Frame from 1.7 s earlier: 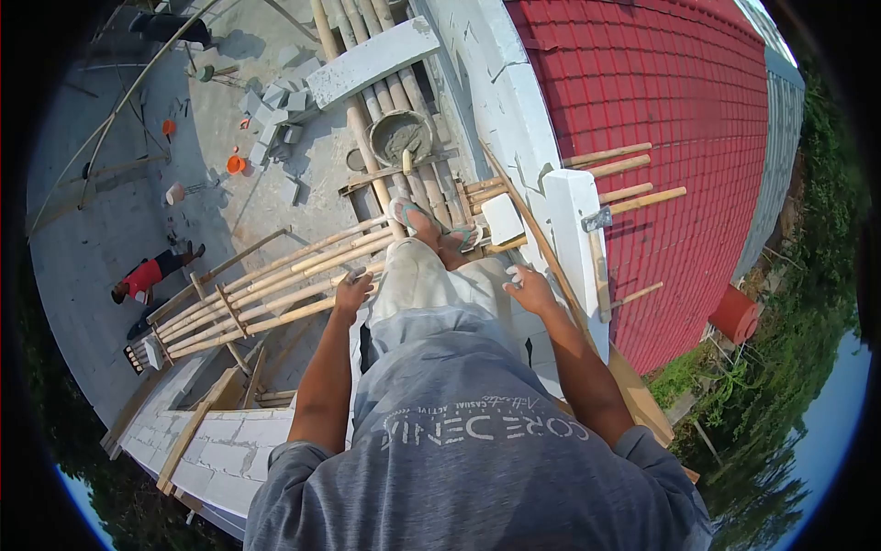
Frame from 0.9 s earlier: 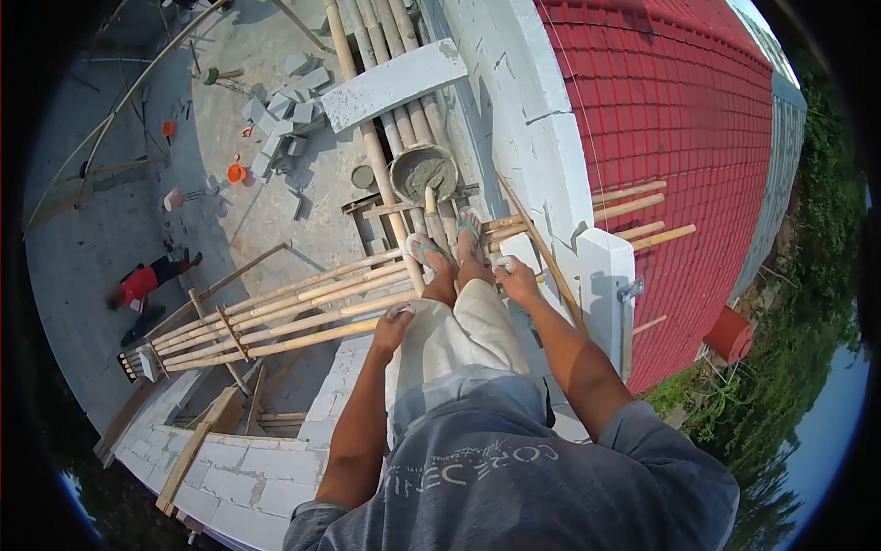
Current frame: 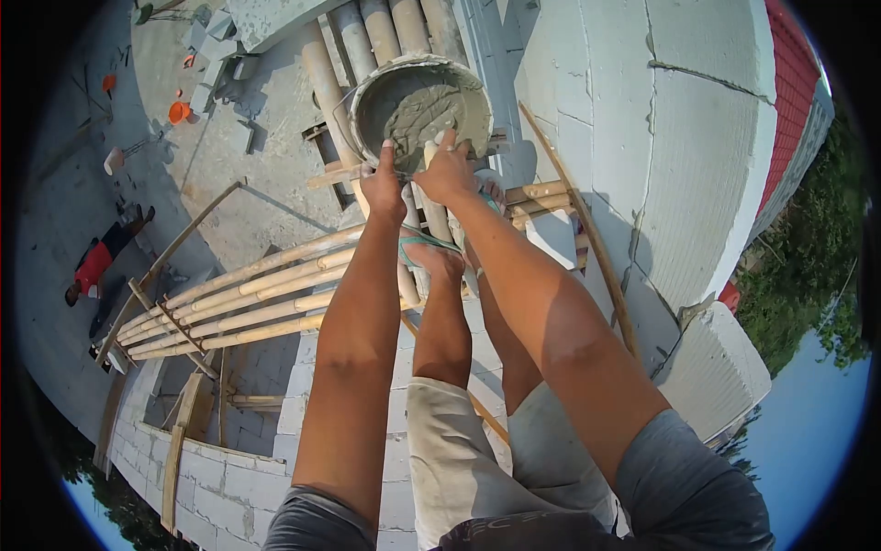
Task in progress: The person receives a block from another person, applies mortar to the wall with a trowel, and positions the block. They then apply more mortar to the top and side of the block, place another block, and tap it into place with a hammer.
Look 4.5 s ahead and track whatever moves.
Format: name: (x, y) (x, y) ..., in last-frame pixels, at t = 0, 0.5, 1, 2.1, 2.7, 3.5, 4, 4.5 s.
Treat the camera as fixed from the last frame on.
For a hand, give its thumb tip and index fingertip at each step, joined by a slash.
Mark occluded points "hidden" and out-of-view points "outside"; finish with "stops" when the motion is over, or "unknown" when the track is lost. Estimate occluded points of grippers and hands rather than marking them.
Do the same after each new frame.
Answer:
mortar bucket: (420, 116) (449, 188) (605, 262) (612, 309) (656, 354) (725, 422) (784, 451) (802, 413)
wooden-handled trowel: (431, 134) (491, 188) (516, 221) (767, 114) (764, 99) (734, 290) (584, 266) (637, 262)
left hand: (398, 145)/(380, 139) (404, 169)/(385, 164) (437, 203)/(428, 199) (414, 242)/(410, 234) (434, 267)/(425, 257) (489, 282)/(471, 250) (609, 280)/(568, 259) (649, 266)/(617, 247)
right hand: (422, 164)/(451, 129) (505, 218)/(514, 191) (537, 285)/(548, 245) (760, 171)/(764, 164) (753, 141)/(775, 136) (688, 345)/(708, 318) (591, 322)/(595, 289) (639, 335)/(630, 321)

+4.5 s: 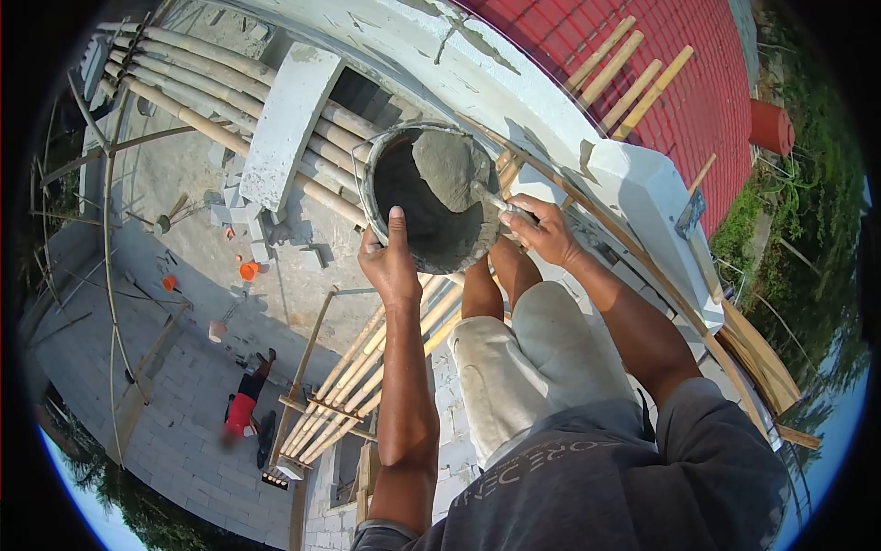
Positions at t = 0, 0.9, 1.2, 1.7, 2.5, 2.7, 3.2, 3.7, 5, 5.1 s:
mortar bucket: (429, 197) (421, 226) (425, 223) (428, 223) (428, 218) (421, 217) (409, 219) (406, 237) (441, 213) (446, 211)
wooden-handled trowel: (468, 183) (571, 153) (563, 121) (581, 138) (478, 196) (454, 216) (383, 13) outside (470, 210) (489, 209)
left hand: (394, 204)/(399, 203) (387, 234)/(389, 233) (389, 232)/(391, 229) (393, 230)/(392, 225) (402, 222)/(406, 236) (388, 225)/(393, 232) (379, 236)/(384, 238) (375, 252)/(381, 251) (412, 220)/(405, 213) (415, 218)/(415, 217)
right hand: (507, 214)/(508, 210) (552, 191)/(578, 175) (543, 170)/(564, 139) (548, 177)/(577, 150) (497, 222)/(502, 197) (494, 241)/(500, 218) (407, 54)/(417, 53) outside (499, 246)/(512, 220) (513, 250)/(525, 227)

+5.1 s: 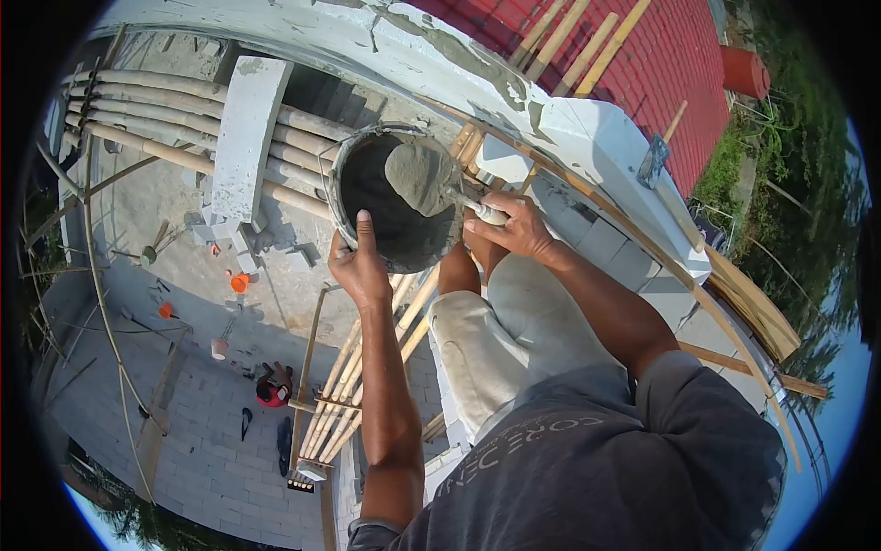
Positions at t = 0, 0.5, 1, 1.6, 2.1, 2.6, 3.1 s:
mortar bucket: (395, 197) (403, 200) (415, 207) (417, 194) (406, 194) (380, 229) (376, 263)
wooden-handled trowel: (439, 187) (562, 172) (476, 196) (538, 181) (488, 237) (467, 214) (467, 214)
left hand: (365, 209)/(366, 207) (371, 209)/(374, 208) (392, 211)/(395, 219) (390, 200)/(384, 196) (377, 199)/(379, 198) (347, 248)/(354, 261) (350, 285)/(361, 293)
right hand: (469, 224)/(479, 199) (576, 202)/(557, 210) (488, 226)/(499, 203) (536, 214)/(529, 226) (516, 279)/(520, 274) (418, 177)/(435, 149) (381, 232)/(387, 209)

